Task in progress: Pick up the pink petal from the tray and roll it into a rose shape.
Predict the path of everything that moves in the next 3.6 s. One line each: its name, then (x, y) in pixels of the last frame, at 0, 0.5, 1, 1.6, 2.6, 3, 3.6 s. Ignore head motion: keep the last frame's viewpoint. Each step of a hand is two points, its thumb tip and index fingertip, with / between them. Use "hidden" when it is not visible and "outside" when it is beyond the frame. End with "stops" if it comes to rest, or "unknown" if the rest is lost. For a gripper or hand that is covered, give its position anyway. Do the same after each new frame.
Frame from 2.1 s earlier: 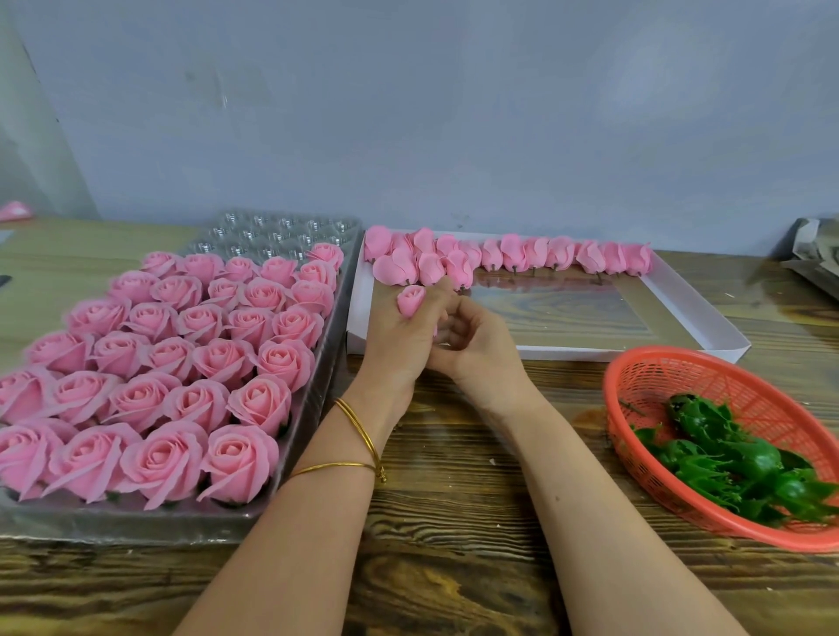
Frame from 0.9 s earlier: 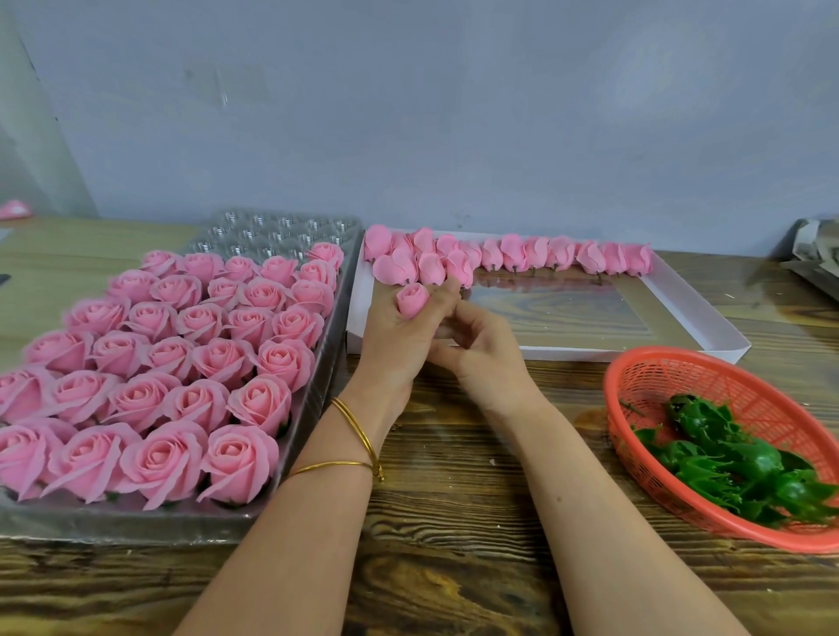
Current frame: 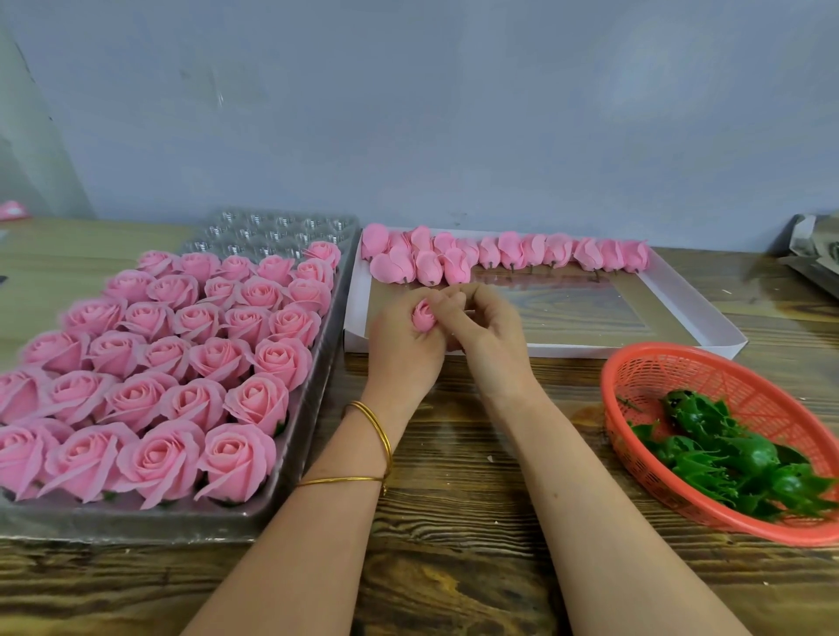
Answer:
pink rose bud: (423, 316) (419, 321) (411, 306) (408, 303) stops
left hand: (460, 295)/(468, 301) (457, 293)/(463, 315) (436, 277)/(434, 307) (445, 278)/(450, 295) (446, 274)/(445, 293) (428, 262)/(435, 307) (439, 273)/(447, 287)
right hand: (430, 302)/(432, 305) (418, 310)/(430, 301) (434, 337)/(423, 308) (410, 344)/(425, 289) (411, 340)/(424, 285) (410, 342)/(419, 289) (417, 340)/(419, 292)

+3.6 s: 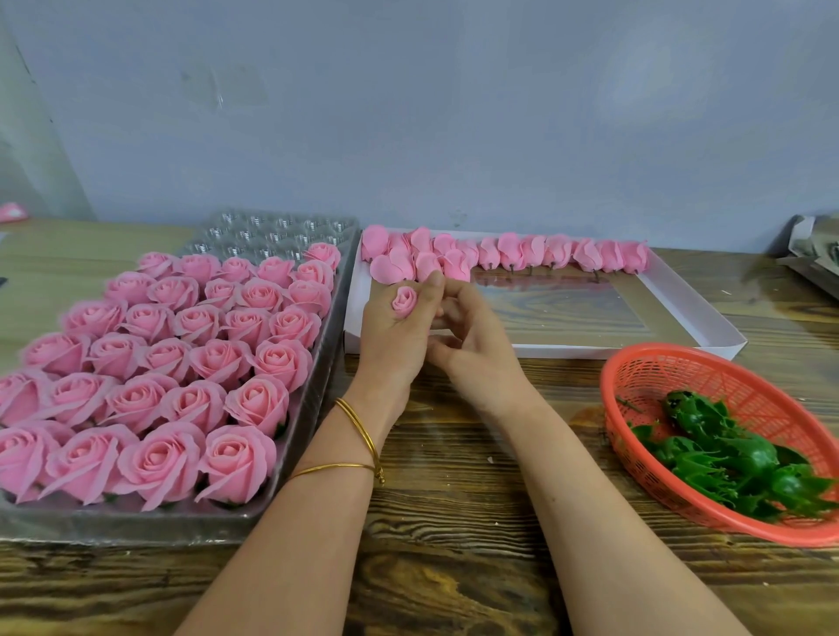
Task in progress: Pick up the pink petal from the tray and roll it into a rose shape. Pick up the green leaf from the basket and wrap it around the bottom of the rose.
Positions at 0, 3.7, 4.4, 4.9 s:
green leaf calyx: hidden hidden (693, 353) (693, 372)

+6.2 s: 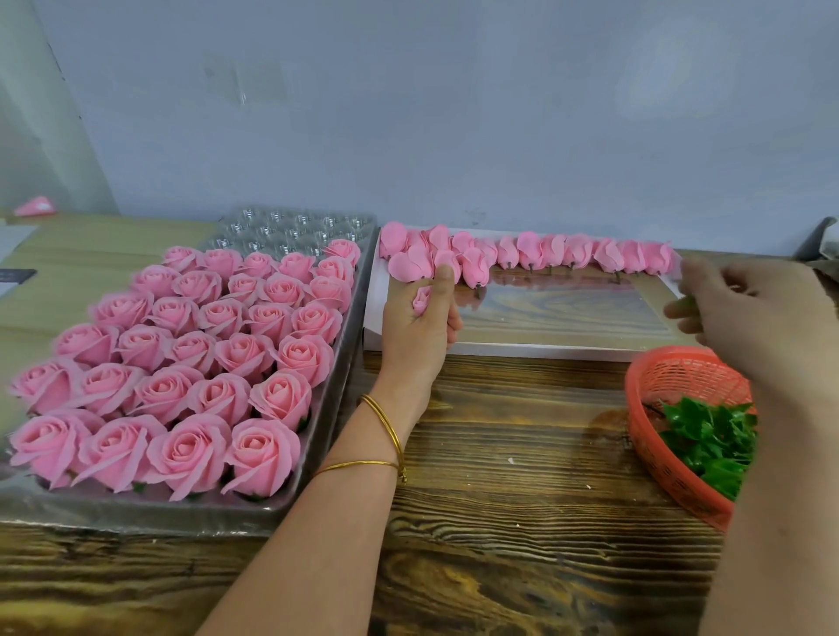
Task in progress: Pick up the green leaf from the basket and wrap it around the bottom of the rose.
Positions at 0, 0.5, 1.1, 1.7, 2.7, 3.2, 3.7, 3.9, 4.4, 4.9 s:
pink rose bud: (421, 302) (421, 301) (433, 317) (431, 313) (431, 311) (432, 310) (433, 310) (432, 310) (437, 313) (439, 314)
green leaf calyx: (585, 330) (505, 299) (459, 324) (444, 333) (443, 331) (443, 328) (444, 329) (440, 330) (441, 338) (444, 337)
left hand: (441, 263)/(452, 299) (442, 264)/(453, 298) (424, 259)/(452, 303) (414, 255)/(445, 300) (414, 255)/(447, 300) (414, 257)/(448, 302) (416, 254)/(454, 298) (413, 253)/(455, 300) (421, 254)/(458, 305) (426, 258)/(457, 308)
right hand: (685, 251)/(666, 299) (504, 276)/(491, 282) (467, 309)/(453, 301) (446, 336)/(444, 315) (448, 352)/(443, 320) (440, 346)/(444, 317) (434, 356)/(448, 325) (437, 343)/(446, 330) (438, 346)/(437, 332) (440, 339)/(443, 330)

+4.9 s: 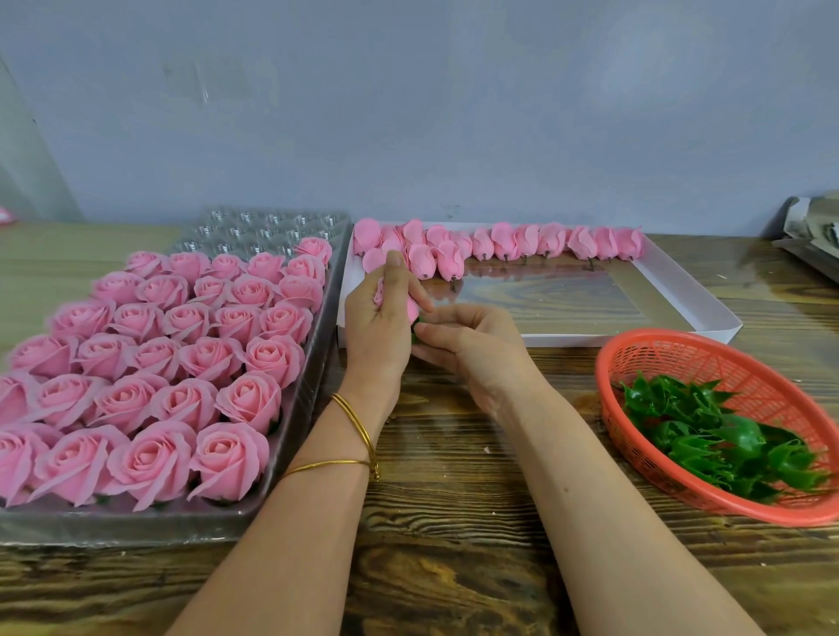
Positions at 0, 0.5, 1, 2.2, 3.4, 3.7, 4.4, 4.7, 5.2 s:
green leaf calyx: (416, 330) (413, 323) (415, 320) (415, 322) (414, 322) (412, 323) (412, 316) stops
left hand: (394, 253)/(427, 301) (391, 249)/(425, 298) (389, 251)/(425, 300) (387, 253)/(420, 296) (382, 251)/(421, 293) (384, 252)/(427, 286) (390, 250)/(433, 266) stops
right hand: (413, 333)/(415, 324) (403, 343)/(414, 321) (407, 334)/(409, 323) (396, 347)/(418, 319) (416, 325)/(400, 306) (413, 323)/(399, 304) (407, 329)/(410, 298) (408, 326)/(413, 293) (409, 330)/(405, 310)

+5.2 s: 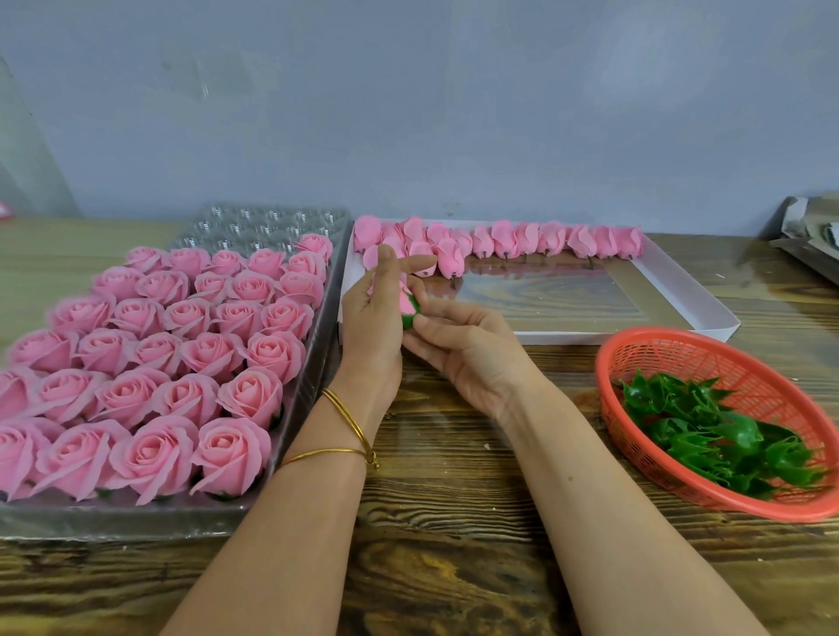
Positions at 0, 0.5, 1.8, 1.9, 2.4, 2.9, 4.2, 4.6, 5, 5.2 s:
pink rose bud: (405, 299) (410, 296) (414, 298) (414, 295) (409, 287) (406, 292) (437, 322) (443, 309) (435, 306) (430, 306)
left hand: (386, 244)/(432, 265) (394, 245)/(440, 270) (413, 249)/(452, 276) (417, 241)/(450, 262) (466, 294)/(442, 277) (462, 285)/(438, 275) (455, 316)/(457, 339) (444, 303)/(452, 309) (433, 307)/(442, 298) (447, 295)/(457, 320)
right hand: (410, 327)/(406, 307) (412, 324)/(400, 304) (414, 324)/(407, 307) (415, 322)/(406, 306) (421, 320)/(411, 280) (419, 328)/(405, 289) (430, 276)/(412, 289) (412, 290)/(401, 290) (405, 298)/(405, 291) (400, 306)/(406, 309)

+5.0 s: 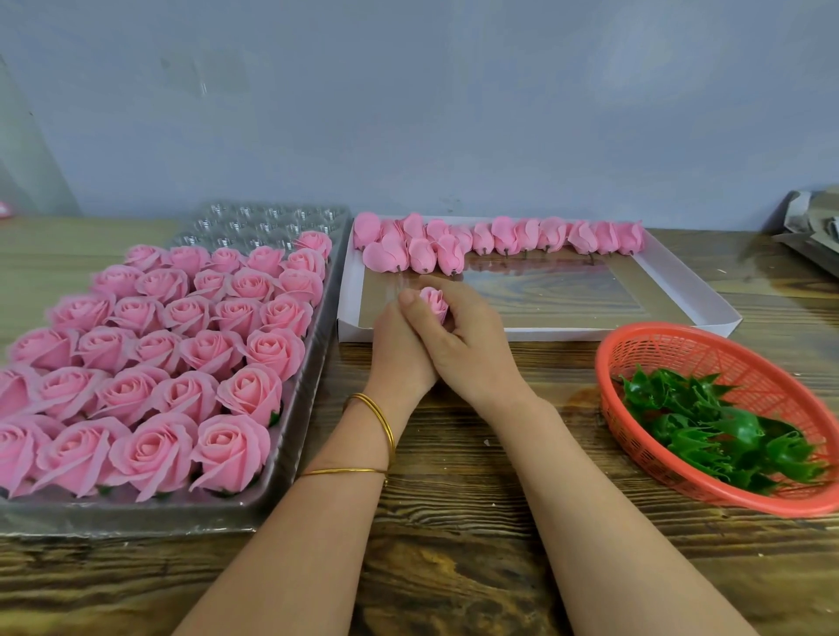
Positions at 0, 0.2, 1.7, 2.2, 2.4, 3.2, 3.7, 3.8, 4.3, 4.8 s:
left hand: (433, 303)/(441, 295) (446, 291)/(457, 316) (449, 302)/(454, 321) (462, 309)/(468, 321) (458, 312)/(464, 323) (464, 311)/(475, 304) (454, 314)/(467, 321) (463, 312)/(469, 319) (459, 315)/(472, 326) (453, 314)/(464, 324)
right hand: (403, 294)/(404, 288) (399, 302)/(405, 305) (446, 270)/(410, 285) (446, 296)/(424, 284) (445, 306)/(428, 283) (426, 291)/(426, 290) (414, 324)/(417, 290) (418, 313)/(418, 291) (418, 294)/(423, 299) (410, 306)/(417, 291)

